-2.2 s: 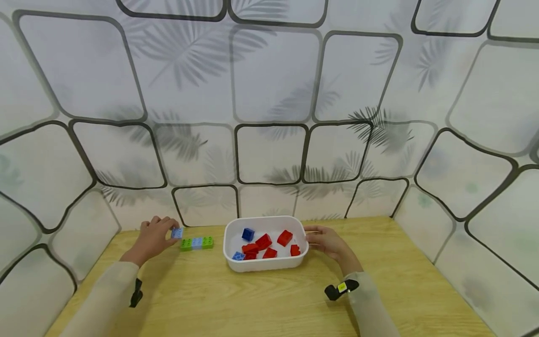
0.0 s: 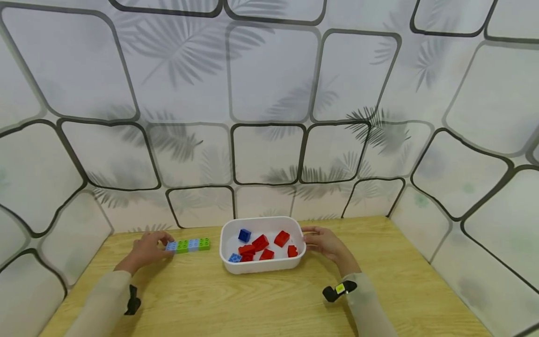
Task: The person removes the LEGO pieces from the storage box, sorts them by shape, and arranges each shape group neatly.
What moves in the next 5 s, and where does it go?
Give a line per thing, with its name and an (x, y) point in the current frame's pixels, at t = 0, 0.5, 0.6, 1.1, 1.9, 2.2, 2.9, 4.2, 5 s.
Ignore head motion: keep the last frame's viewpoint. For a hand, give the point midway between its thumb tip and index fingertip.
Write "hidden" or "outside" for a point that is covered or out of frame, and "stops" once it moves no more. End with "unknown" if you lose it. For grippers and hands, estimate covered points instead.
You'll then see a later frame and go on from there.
light blue square LEGO brick: (235, 258) (235, 258) (235, 258) (235, 258) (235, 258) (235, 258) (237, 253) (228, 240) (193, 237)
left hand: (173, 248) (175, 247) (174, 247) (177, 240) (231, 243) (236, 252) (238, 256) (233, 242) (194, 239)

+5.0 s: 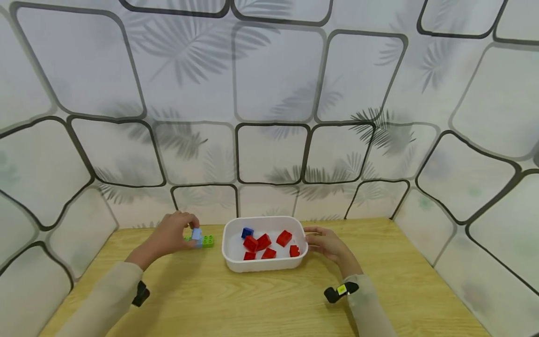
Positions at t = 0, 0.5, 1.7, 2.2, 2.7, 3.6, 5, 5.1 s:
light blue square LEGO brick: (196, 234) (162, 248) (159, 248) (163, 246) stops
left hand: (197, 236) (162, 250) (156, 250) (160, 248) (162, 247) (163, 246) (229, 219) (235, 221)

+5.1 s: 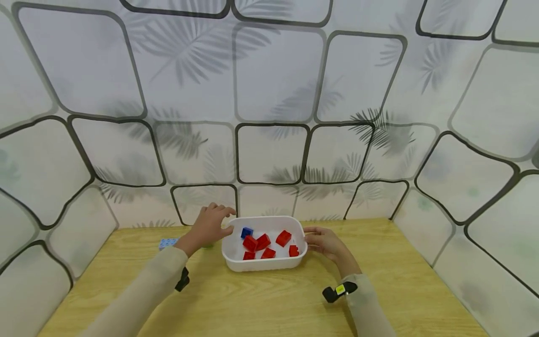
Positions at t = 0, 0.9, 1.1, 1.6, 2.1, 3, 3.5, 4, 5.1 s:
dark blue square LEGO brick: (247, 233) (248, 231) (249, 231) (251, 231) (251, 234) (243, 229) (230, 227) (193, 224) (144, 240)
left hand: (234, 221) (251, 230) (252, 230) (253, 233) (253, 236) (246, 229) (231, 228) (192, 225) (144, 242)

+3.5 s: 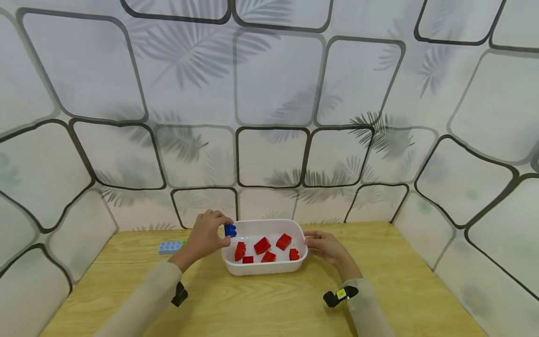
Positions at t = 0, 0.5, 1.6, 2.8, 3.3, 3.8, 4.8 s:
dark blue square LEGO brick: (230, 230) (193, 227) (143, 243) (150, 249) (153, 248) (153, 248) hidden
left hand: (231, 231) (192, 228) (144, 245) (147, 247) (150, 247) (151, 247) (192, 219)

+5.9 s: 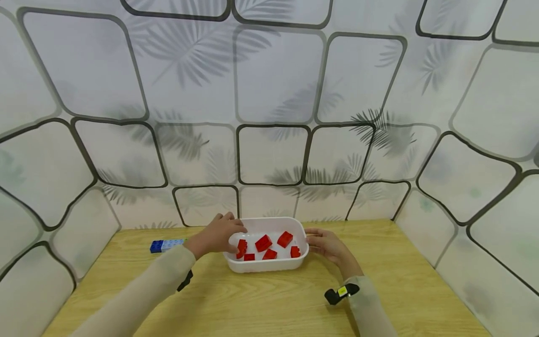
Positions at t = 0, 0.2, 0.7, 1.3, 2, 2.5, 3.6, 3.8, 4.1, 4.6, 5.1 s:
red rectangular LEGO brick: (242, 248) (242, 248) (242, 248) (242, 247) (240, 235) (212, 228) (167, 256) (160, 260) (153, 264) stops
left hand: (242, 243) (242, 246) (243, 247) (244, 248) (240, 236) (211, 228) (166, 257) (159, 261) (152, 264) stops

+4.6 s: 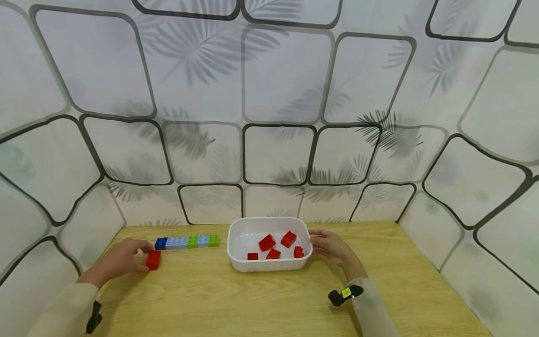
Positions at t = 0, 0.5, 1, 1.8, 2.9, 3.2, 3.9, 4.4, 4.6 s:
left hand: (152, 261) (154, 262) (155, 263) (154, 261) (195, 232) (224, 230) (267, 239) (270, 243) (270, 243)

